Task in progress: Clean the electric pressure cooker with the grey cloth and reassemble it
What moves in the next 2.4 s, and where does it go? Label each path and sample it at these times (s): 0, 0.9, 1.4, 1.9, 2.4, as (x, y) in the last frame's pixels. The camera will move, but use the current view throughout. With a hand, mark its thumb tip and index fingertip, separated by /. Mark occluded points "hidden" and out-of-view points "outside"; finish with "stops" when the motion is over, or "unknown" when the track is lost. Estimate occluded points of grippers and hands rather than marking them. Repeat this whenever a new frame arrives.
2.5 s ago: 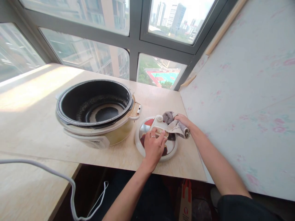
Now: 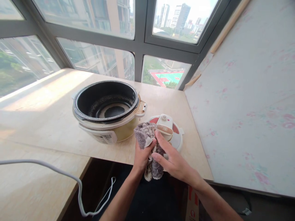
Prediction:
grey cloth: (150, 147) (154, 125) (152, 123) (150, 139) (167, 154)
white and red pressure cooker lid: (164, 133) (163, 136) (166, 139) stops
left hand: (153, 138)/(148, 132) (158, 119)/(155, 115) (157, 115)/(154, 116) (150, 130)/(147, 129) (167, 156)/(160, 141)
right hand: (154, 154)/(154, 132) (161, 132)/(161, 125) (166, 135)/(164, 127) (168, 137)/(166, 128) (166, 135)/(167, 129)

